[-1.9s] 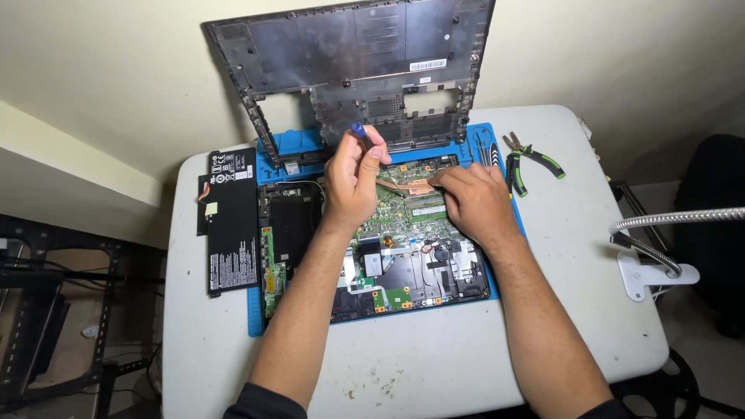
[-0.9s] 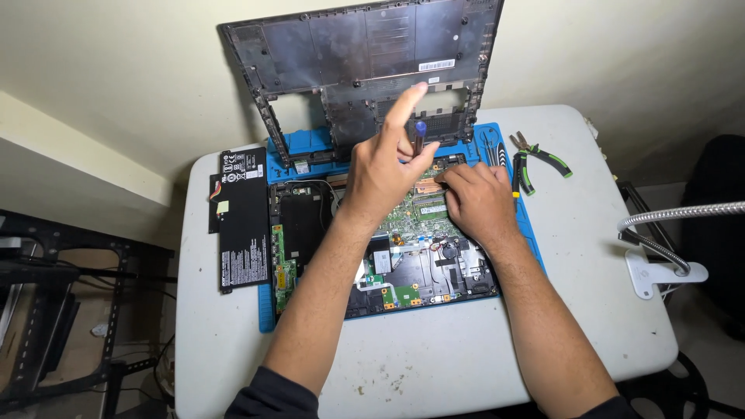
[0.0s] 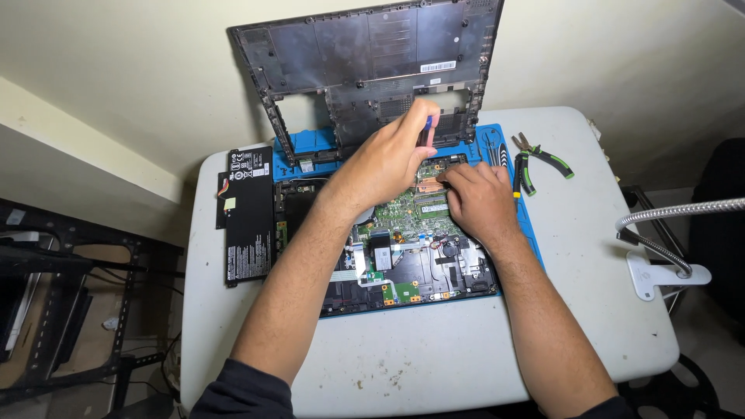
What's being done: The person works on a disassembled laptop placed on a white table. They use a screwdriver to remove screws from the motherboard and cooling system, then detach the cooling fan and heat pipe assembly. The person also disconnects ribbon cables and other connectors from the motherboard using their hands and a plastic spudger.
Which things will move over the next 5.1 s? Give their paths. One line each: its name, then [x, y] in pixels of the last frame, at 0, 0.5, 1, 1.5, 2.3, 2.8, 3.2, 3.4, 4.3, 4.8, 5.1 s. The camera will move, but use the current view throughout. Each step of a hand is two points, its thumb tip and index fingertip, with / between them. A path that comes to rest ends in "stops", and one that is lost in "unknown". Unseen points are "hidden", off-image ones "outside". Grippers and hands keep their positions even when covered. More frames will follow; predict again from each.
blue-handled screwdriver: [424, 137] hidden hidden hidden [405, 155] [406, 157] [403, 156] [408, 161] hidden hidden [409, 168]
left hand: [434, 148]/[439, 119] [429, 150]/[438, 128] [430, 143]/[415, 132] [432, 158]/[434, 129] [408, 136]/[408, 126] [412, 141]/[407, 135] [407, 139]/[403, 131] [417, 147]/[420, 138] [433, 141]/[431, 130] [433, 130]/[426, 129] [430, 129]/[427, 121]

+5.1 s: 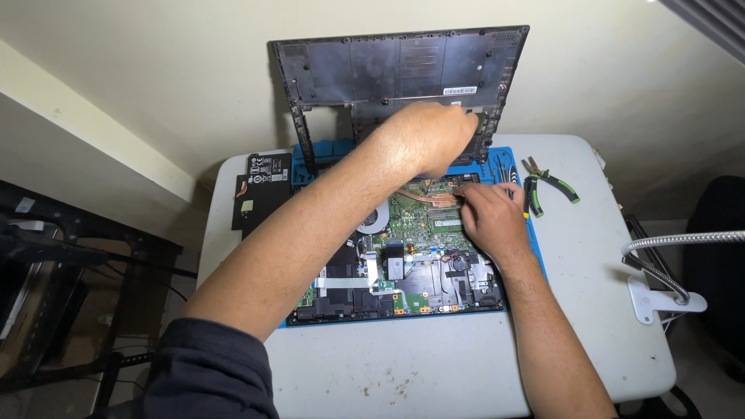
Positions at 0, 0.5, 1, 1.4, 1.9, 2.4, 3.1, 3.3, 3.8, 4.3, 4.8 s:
blue-handled screwdriver: [428, 182] [429, 179] [431, 180] [449, 162] [470, 170] [471, 168] [465, 180] [465, 171] [467, 176] hidden hidden
left hand: [451, 147]/[449, 139] [441, 154]/[456, 126] [445, 149]/[457, 127] [465, 135]/[447, 129] [470, 155]/[481, 146] [473, 151]/[475, 146] [484, 153]/[473, 150] [486, 140]/[472, 137] [489, 147]/[473, 142] [492, 154]/[496, 134] [476, 154]/[497, 134]
right hand: [470, 201]/[459, 196] [485, 195]/[475, 189] [484, 196]/[474, 189] [484, 196]/[473, 189] [479, 198]/[465, 192] [477, 199]/[465, 194] [477, 198]/[465, 193] [478, 197]/[466, 192] [482, 196]/[472, 189] stops

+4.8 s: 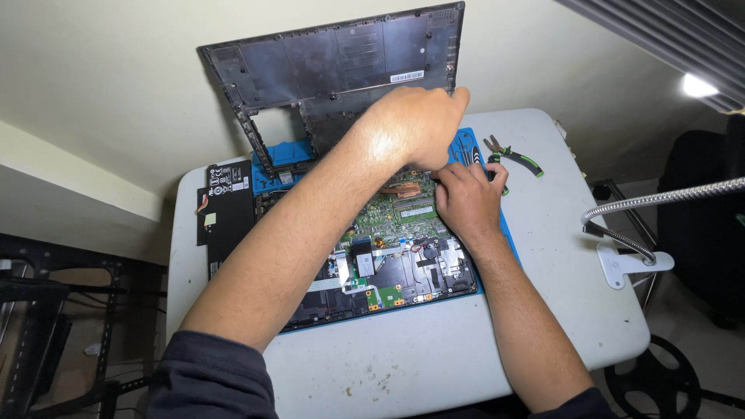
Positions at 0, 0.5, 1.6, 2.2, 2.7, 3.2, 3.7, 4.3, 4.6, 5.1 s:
left hand: [428, 140]/[447, 118] [422, 133]/[439, 116] [424, 142]/[416, 136] [431, 149]/[426, 140] [431, 154]/[425, 146] [434, 152]/[428, 144] [433, 152]/[427, 143] [432, 156]/[429, 147] [438, 149]/[437, 144] [436, 122]/[431, 127]
right hand: [446, 182]/[437, 179] [445, 181]/[435, 177] [447, 182]/[438, 179] [447, 183]/[438, 179] [443, 180]/[438, 180] [434, 183]/[435, 177] [431, 184]/[436, 176] [435, 183]/[436, 177] [443, 178]/[444, 175] [440, 178]/[439, 173]

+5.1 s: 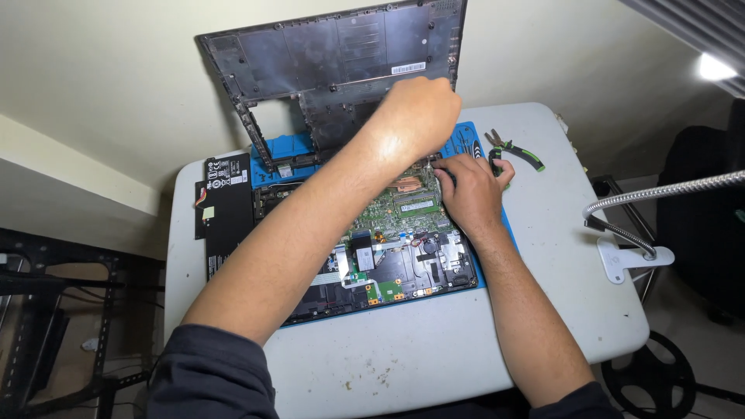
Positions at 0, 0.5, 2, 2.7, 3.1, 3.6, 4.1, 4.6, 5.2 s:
blue-handled screwdriver: [430, 161] [427, 162] hidden [365, 116] [295, 261] [284, 256] [294, 251] stops
left hand: [437, 115]/[431, 121] [438, 118]/[428, 119] [451, 142]/[449, 123] [290, 91]/[286, 142] [291, 302]/[313, 303] [280, 292]/[284, 297] [292, 283]/[287, 282] [308, 280]/[293, 298] [297, 282]/[290, 304]
right hand: [440, 173]/[439, 168] [439, 171]/[439, 167] [447, 174]/[446, 176] [441, 170]/[438, 171] [436, 172]/[435, 171] [434, 170]/[434, 169] [401, 186]/[407, 182] [382, 191]/[385, 185] [386, 191]/[384, 181]

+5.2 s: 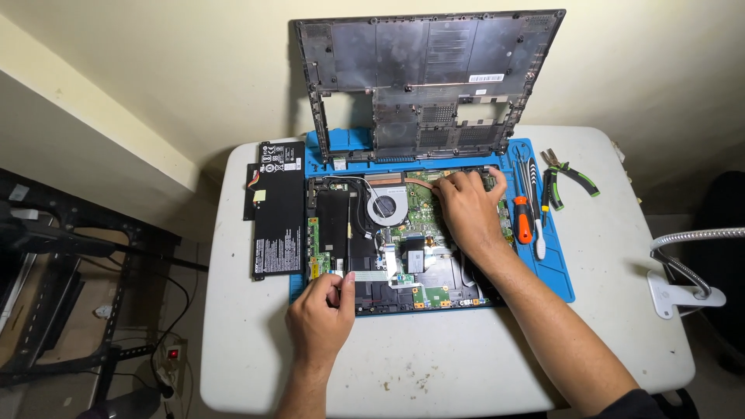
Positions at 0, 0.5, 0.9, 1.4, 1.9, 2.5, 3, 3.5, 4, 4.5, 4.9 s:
blue-handled screwdriver: [348, 247] [348, 246] [349, 246] [347, 247] [345, 248] [344, 247] [327, 222] [343, 167] [343, 174] stops
wide ribbon cable with blue tip: [414, 255] [414, 255] [414, 255] [414, 255] [416, 284] stops
left hand: [349, 277]/[339, 298] [348, 277]/[341, 296] [358, 277]/[342, 290] [347, 280]/[338, 300] [347, 280]/[336, 299] [349, 279]/[337, 296] [307, 234]/[312, 227] [331, 145]/[333, 147] [332, 157]/[335, 159] stops
right hand: [439, 197]/[438, 187] [446, 202]/[438, 184] [439, 196]/[437, 189] [411, 243]/[416, 223] [416, 300]/[408, 240] [413, 298]/[404, 241] stops

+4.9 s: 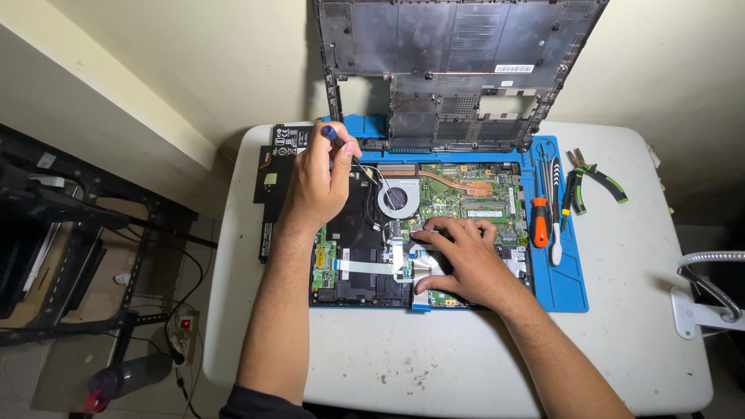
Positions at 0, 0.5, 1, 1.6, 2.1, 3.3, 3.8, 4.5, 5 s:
blue-handled screwdriver: [356, 162] [369, 154] [381, 149] [381, 146] [382, 147] [381, 151] [377, 158] [382, 197] [387, 201]
wide ribbon cable with blue tip: [423, 278] [422, 278] [423, 279] [422, 280] [423, 281] [423, 281] [423, 281] [425, 256] [425, 256]
left hand: [345, 142]/[348, 145] [368, 136]/[379, 133] [395, 131]/[374, 134] [384, 129]/[385, 110] [389, 134]/[388, 111] [395, 138]/[391, 115] [389, 147]/[392, 111] [365, 175]/[335, 155] [373, 188]/[340, 171]
right hand: [412, 293]/[418, 237] [412, 293]/[418, 237] [412, 294]/[418, 238] [413, 294]/[419, 238] [413, 293]/[416, 237] [412, 296]/[415, 237] [412, 296]/[415, 237] [442, 231]/[447, 220] [453, 226]/[455, 226]

